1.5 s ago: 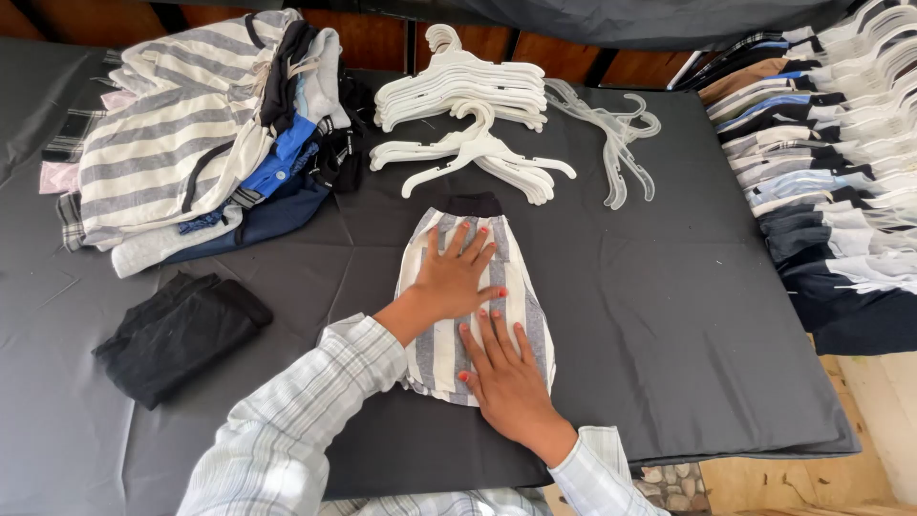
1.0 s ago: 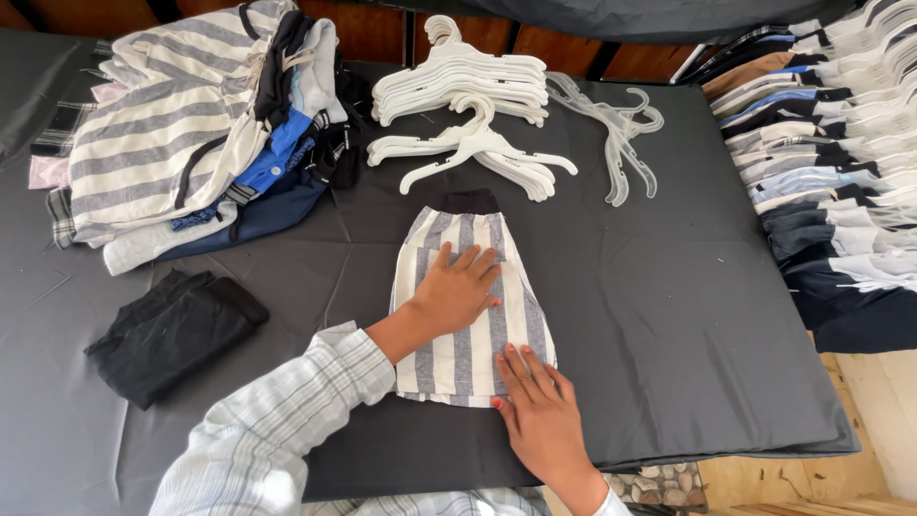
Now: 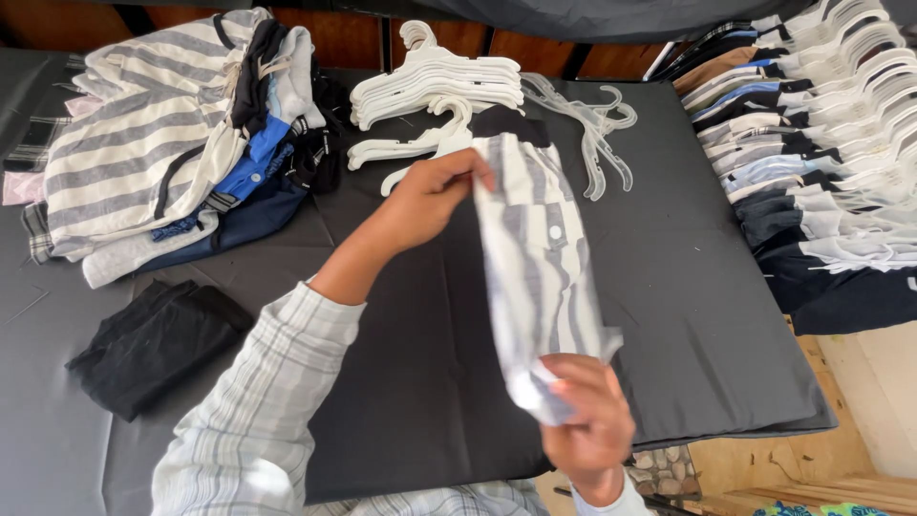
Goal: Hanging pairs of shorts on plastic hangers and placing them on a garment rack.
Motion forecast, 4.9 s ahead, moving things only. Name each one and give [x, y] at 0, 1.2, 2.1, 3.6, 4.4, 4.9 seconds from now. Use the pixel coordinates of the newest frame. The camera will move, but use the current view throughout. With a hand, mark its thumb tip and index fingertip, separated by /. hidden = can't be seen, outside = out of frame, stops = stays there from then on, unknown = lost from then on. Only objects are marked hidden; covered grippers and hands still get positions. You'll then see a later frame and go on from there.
grey and white striped shorts: [537, 265] [457, 301] [456, 302] [453, 293] stops
left hand: [467, 185]/[490, 192] [462, 320]/[444, 268] [451, 372]/[450, 325] [454, 313]/[447, 256] [468, 359]/[461, 307] [463, 341]/[462, 306]
right hand: [540, 392]/[556, 389] [454, 273]/[468, 234] [480, 326]/[498, 287] [464, 320]/[473, 278] [484, 320]/[497, 292] [517, 301]/[524, 271]

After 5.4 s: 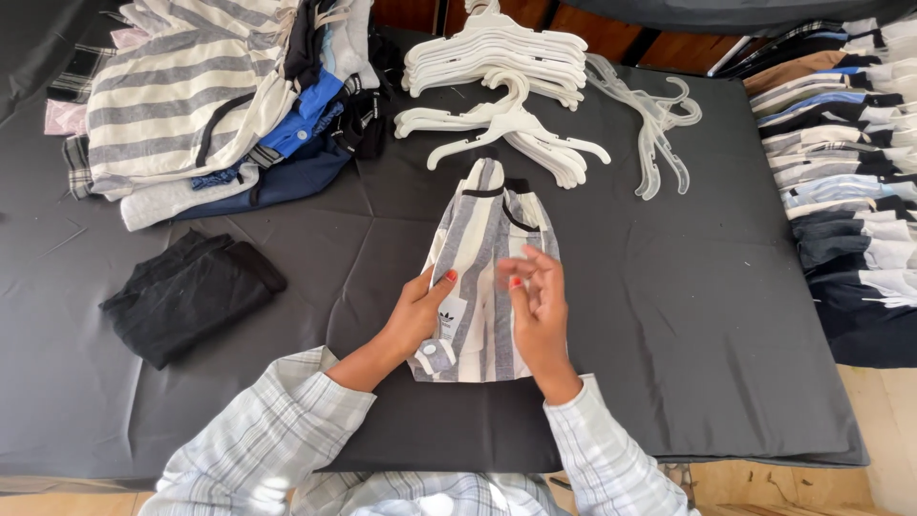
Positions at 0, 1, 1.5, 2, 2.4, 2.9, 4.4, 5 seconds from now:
left hand: [459, 274]/[469, 265] [343, 254]/[337, 216] [497, 255]/[493, 209] [489, 258]/[486, 215] [496, 267]/[488, 216] [492, 269]/[486, 218] [457, 344]/[468, 301] [467, 386]/[478, 332]
right hand: [515, 282]/[527, 246] [571, 306]/[569, 269] [493, 240]/[504, 202] [545, 256]/[557, 222] [524, 195]/[519, 189] [532, 191]/[533, 194] [521, 333]/[520, 290] [495, 369]/[488, 319]

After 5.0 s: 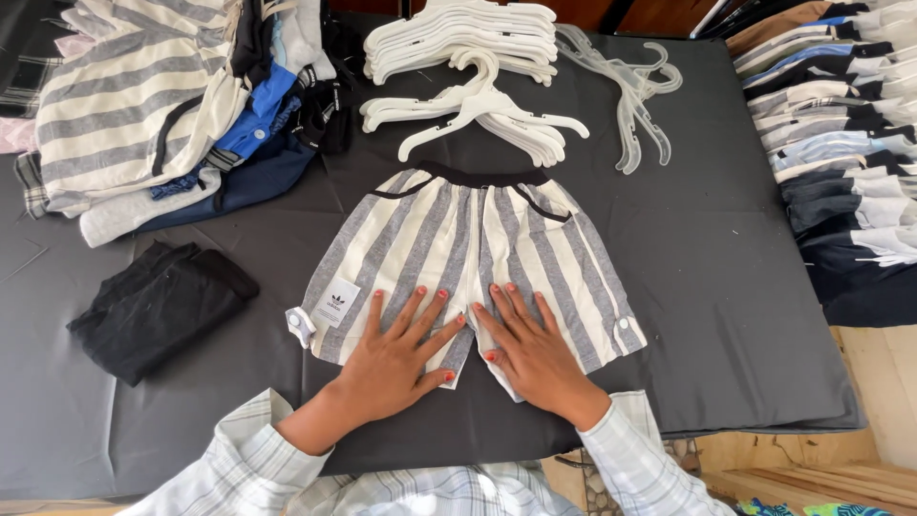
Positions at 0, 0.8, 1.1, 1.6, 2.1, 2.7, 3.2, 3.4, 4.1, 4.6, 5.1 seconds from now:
clear plastic hanger: [633, 89] [633, 89] [633, 89] [633, 89] [633, 89] [633, 89] [627, 93] [626, 97] [640, 179] [638, 179] [674, 162]
left hand: [454, 374]/[463, 320] [477, 235]/[474, 197] [466, 219]/[458, 184] [428, 195]/[431, 166] [441, 194]/[442, 168] [442, 209]/[451, 195] [443, 204]/[447, 195] [440, 204]/[446, 195] [439, 205]/[445, 197] [438, 206]/[442, 198] [435, 207]/[437, 203]
right hand: [481, 356]/[473, 306] [476, 233]/[480, 194] [494, 228]/[492, 193] [516, 284]/[518, 247] [536, 310]/[536, 273] [640, 163]/[641, 148] [651, 141]/[664, 138] [648, 152]/[655, 143] [674, 236]/[673, 233] [666, 193]/[665, 176] [717, 168]/[724, 172]

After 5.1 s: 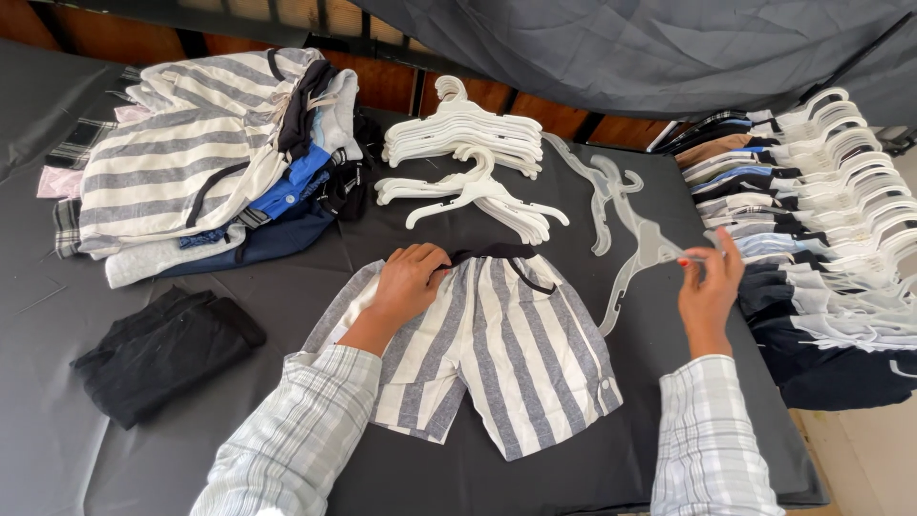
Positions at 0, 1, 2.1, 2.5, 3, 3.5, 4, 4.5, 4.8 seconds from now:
grey and white striped shorts: [466, 341] [469, 347] [468, 350] [467, 356] [468, 351] [462, 346] [453, 341] [450, 336] [453, 326]
clear plastic hanger: [649, 247] [645, 225] [569, 275] [591, 279] [581, 270] [582, 264] [520, 247] [557, 235] [563, 243]
left hand: [442, 271]/[444, 268] [434, 283]/[464, 300] [442, 275]/[471, 293] [461, 275]/[479, 298] [457, 263]/[475, 279] [458, 255]/[467, 269] [446, 244]/[454, 256] [436, 239]/[437, 246] [437, 240]/[430, 240]
right hand: [685, 254]/[691, 257] [692, 224]/[687, 234] [657, 259]/[650, 261] [662, 266]/[658, 269] [654, 253]/[646, 265] [617, 246]/[635, 234] [544, 242]/[540, 219] [577, 227]/[577, 214] [583, 233]/[584, 224]

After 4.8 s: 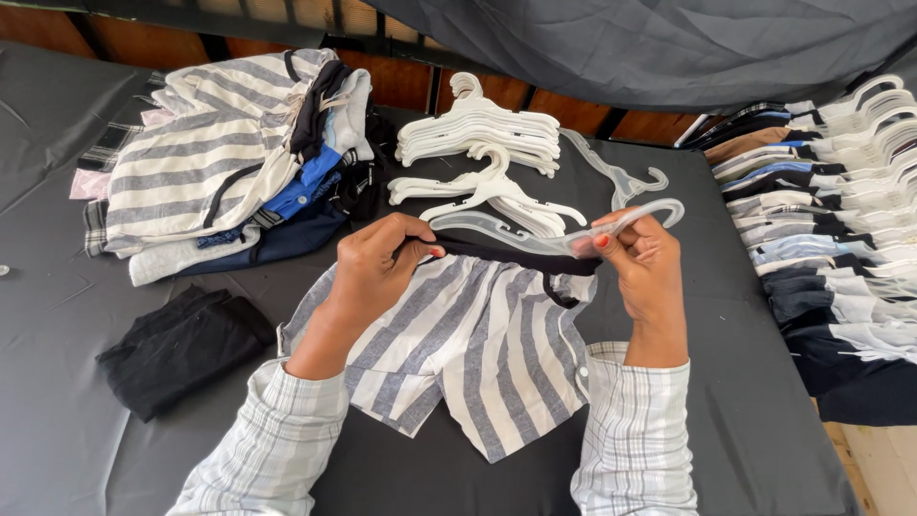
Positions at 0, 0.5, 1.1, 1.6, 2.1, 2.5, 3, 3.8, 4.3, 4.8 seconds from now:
grey and white striped shorts: [458, 330] [468, 325] [467, 335] [469, 331] [467, 329] [464, 317] [466, 307] [489, 283] [480, 296] [491, 300]
clear plastic hanger: [573, 242] [572, 244] [508, 273] [532, 256] [523, 263] [495, 214] [493, 202] [547, 174] [565, 208] [596, 230]
left hand: [440, 243]/[433, 243] [433, 237]/[424, 240] [463, 263]/[456, 263] [457, 267]/[453, 253] [469, 297]/[463, 256] [423, 258]/[422, 231] [420, 241]/[418, 224] [417, 237]/[408, 227] [441, 253]/[436, 256] [439, 304]/[439, 242]
right hand: [594, 232]/[596, 222] [592, 236]/[593, 229] [511, 264]/[531, 263] [535, 246]/[548, 248] [526, 251]/[540, 254] [580, 240]/[567, 221] [553, 253]/[559, 242] [609, 229]/[614, 227] [582, 232]/[593, 201] [600, 218]/[610, 212]

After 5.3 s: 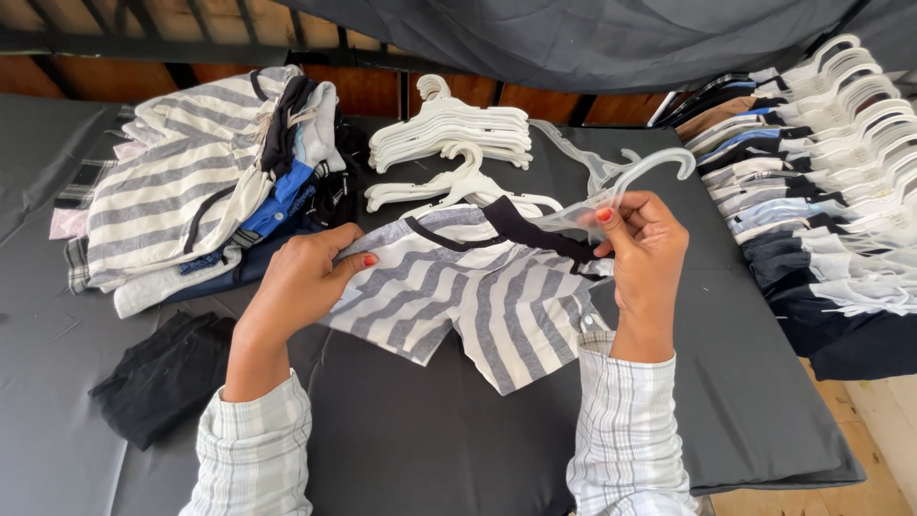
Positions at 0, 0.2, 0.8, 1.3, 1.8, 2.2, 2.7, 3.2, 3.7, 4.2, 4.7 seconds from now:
grey and white striped shorts: [473, 287] [478, 272] [570, 253] [707, 279] [891, 334] outside [906, 453] [876, 379] [874, 376] [837, 331] [836, 334]
clear plastic hanger: [590, 214] [605, 205] [712, 160] [876, 189] outside outside outside outside outside outside outside
left hand: [370, 259]/[363, 255] [373, 267]/[362, 248] [407, 257]/[398, 262] [510, 259]/[514, 263] [666, 265]/[688, 256] [758, 341]/[790, 323] [715, 406]/[732, 380] [714, 416]/[731, 389] [709, 412]/[728, 386] [705, 407]/[725, 384] [707, 405]/[727, 383]
right hand: [598, 201]/[602, 206] [620, 192]/[625, 196] [733, 141]/[745, 145] [911, 170]/outside outside outside outside outside outside [908, 311]/outside [887, 315]/[861, 285]

